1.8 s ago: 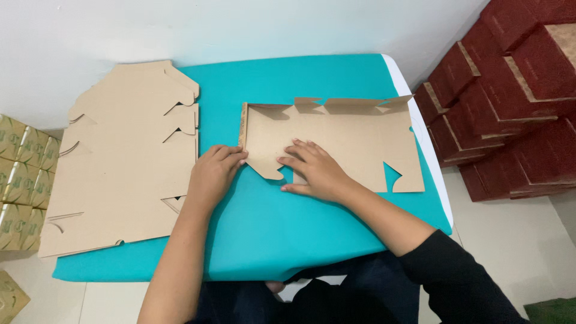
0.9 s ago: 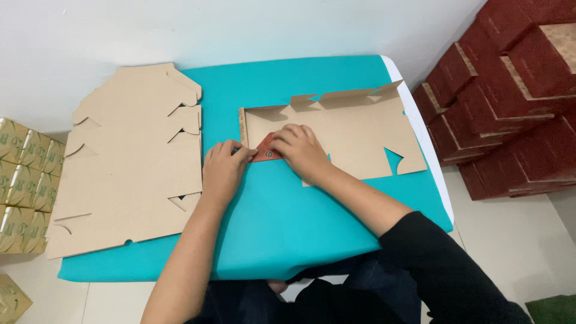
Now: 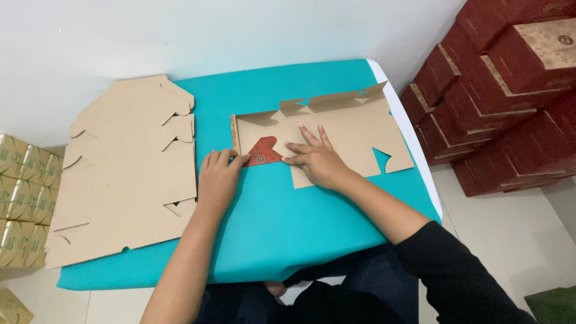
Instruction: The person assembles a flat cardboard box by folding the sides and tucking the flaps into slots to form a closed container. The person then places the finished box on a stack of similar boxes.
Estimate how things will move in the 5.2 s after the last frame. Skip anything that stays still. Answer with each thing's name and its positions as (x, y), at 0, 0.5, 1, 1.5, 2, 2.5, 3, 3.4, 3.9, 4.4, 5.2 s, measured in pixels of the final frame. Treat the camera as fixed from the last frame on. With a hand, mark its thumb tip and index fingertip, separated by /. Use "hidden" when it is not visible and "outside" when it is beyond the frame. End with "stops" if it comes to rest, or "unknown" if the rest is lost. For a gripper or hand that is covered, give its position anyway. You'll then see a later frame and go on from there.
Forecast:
left hand: (239, 163)/(244, 160) (267, 174)/(262, 154) (283, 165)/(281, 156) (281, 168)/(278, 155) (284, 167)/(279, 154) (285, 166)/(279, 155) (284, 168)/(279, 152) (281, 165)/(276, 152) (286, 162)/(277, 156) (284, 157)/(279, 134) (286, 160)/(284, 151)
right hand: (294, 163)/(286, 162) (334, 150)/(320, 146) (315, 193)/(309, 161) (312, 190)/(309, 167) (312, 193)/(307, 167) (312, 198)/(306, 165) (311, 189)/(308, 164) (313, 180)/(307, 168) (305, 158)/(305, 157) (298, 157)/(301, 151) (310, 160)/(313, 162)

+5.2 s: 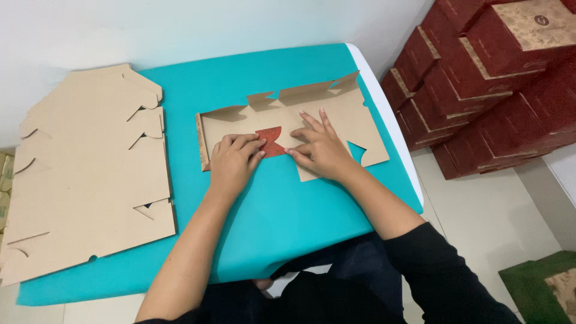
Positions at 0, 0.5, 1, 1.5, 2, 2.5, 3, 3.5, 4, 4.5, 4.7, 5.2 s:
red and tan cardboard box: (290, 126) (271, 125) (268, 114) (267, 118) (260, 118) stops
left hand: (263, 154)/(261, 144) (250, 151)/(249, 138) (271, 165)/(258, 137) (272, 179)/(265, 151) (267, 162)/(262, 151) (273, 165)/(260, 138) (278, 173)/(270, 141) (280, 174)/(273, 145) (281, 175)/(274, 144) (281, 174)/(275, 144) (281, 173)/(275, 144) (326, 170)/(315, 134)
right hand: (288, 153)/(292, 155) (345, 147)/(334, 137) (341, 152)/(330, 143) (337, 147)/(324, 138) (317, 171)/(314, 140) (311, 135)/(315, 139) (305, 129)/(316, 133) (293, 149)/(285, 144) (325, 142)/(311, 139) (356, 129)/(342, 119) (349, 135)/(338, 129) (334, 130)/(344, 132)

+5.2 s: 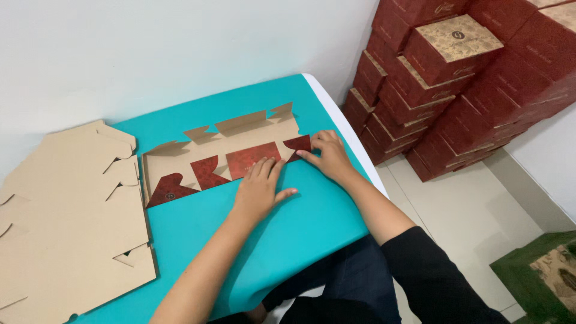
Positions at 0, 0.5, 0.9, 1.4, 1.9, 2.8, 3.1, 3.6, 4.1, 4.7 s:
red and tan cardboard box: (225, 155) (225, 154) (225, 155) (222, 154) (221, 155) (219, 156) (218, 156) (219, 156) (217, 150) (217, 145)
left hand: (296, 191)/(282, 160) (299, 187)/(287, 162) (298, 188)/(285, 162) (290, 186)/(280, 161) (255, 162)/(247, 153) (244, 161)/(246, 155) (245, 162)/(247, 156) (200, 184)/(189, 174) (220, 169)/(211, 161) (226, 158)/(225, 158)
right hand: (300, 153)/(311, 154) (292, 159)/(304, 137) (301, 154)/(320, 124) (306, 153)/(308, 140) (286, 157)/(286, 146) (274, 154)/(267, 146) (267, 155)/(261, 151) stops

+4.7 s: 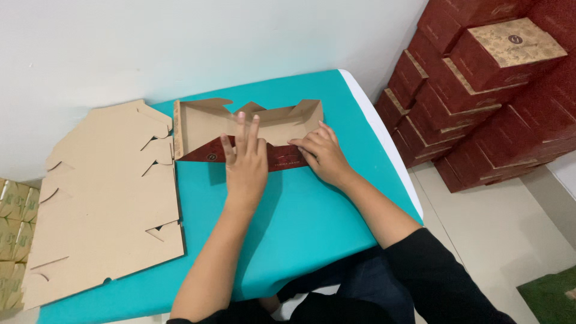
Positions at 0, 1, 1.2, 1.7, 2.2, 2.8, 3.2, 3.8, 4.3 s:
red and tan cardboard box: (252, 133) (264, 125) (265, 123) (266, 120) (266, 122) (258, 118) (249, 115) stops
left hand: (261, 146)/(260, 147) (273, 144)/(279, 137) (278, 147)/(283, 141) (289, 159)/(288, 142) (284, 163)/(281, 157) (275, 148)/(265, 140) (264, 150)/(259, 142) (243, 154)/(240, 148) (237, 166)/(241, 165)
right hand: (300, 149)/(291, 142) (299, 146)/(290, 140) (297, 150)/(290, 145) (294, 151)/(295, 147) (327, 117)/(325, 92) (291, 150)/(291, 138) (289, 146)/(280, 135) (278, 136)/(285, 133) (280, 134)/(287, 132)

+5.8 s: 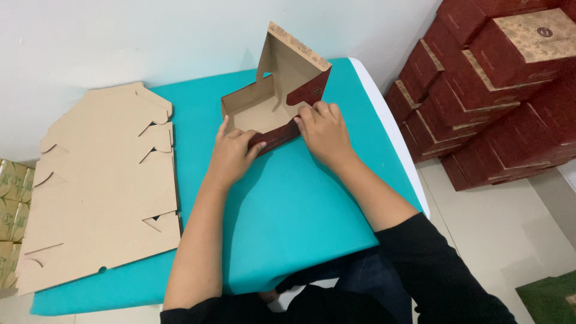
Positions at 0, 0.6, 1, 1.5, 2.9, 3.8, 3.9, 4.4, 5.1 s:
red and tan cardboard box: (277, 97) (271, 99) (270, 98) (274, 94) (279, 91) (268, 94) (268, 93) (266, 96) (262, 109)
left hand: (264, 144)/(260, 138) (266, 146)/(261, 136) (269, 148)/(266, 137) (264, 138)/(268, 127) (269, 142)/(266, 136) (274, 139)/(275, 124) (273, 138)/(277, 119) (273, 137)/(271, 123) (230, 117)/(220, 98)
right hand: (295, 117)/(302, 114) (289, 120)/(294, 116) (284, 124)/(290, 120) (284, 124)/(287, 123) (294, 127)/(292, 129) (288, 124)/(286, 125) (288, 124)/(287, 127) (289, 128)/(287, 130) (295, 130)/(283, 127)

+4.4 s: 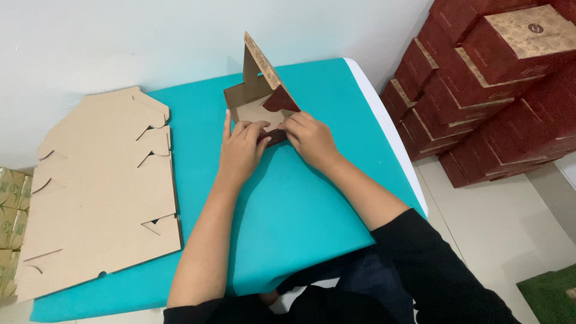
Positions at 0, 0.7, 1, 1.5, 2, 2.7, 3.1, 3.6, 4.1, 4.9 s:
red and tan cardboard box: (262, 97) (259, 110) (264, 119) (278, 120) (274, 130) (274, 130) (274, 131) (275, 135) (274, 137) (275, 123)
left hand: (270, 139)/(268, 124) (227, 119)/(216, 101) (230, 122)/(220, 107) (258, 126)/(236, 92) (235, 115)/(229, 97) (233, 116)/(227, 96) (233, 116)/(226, 97) (235, 117)/(228, 97) (235, 121)/(229, 98) (241, 133)/(238, 104)
right hand: (286, 129)/(284, 130) (292, 131)/(280, 128) (290, 124)/(286, 114) (307, 108)/(308, 87) (312, 99)/(307, 87) (309, 101)/(307, 86) (310, 102)/(307, 86) (313, 115)/(309, 94) (313, 116)/(308, 96) (307, 114)/(304, 93)

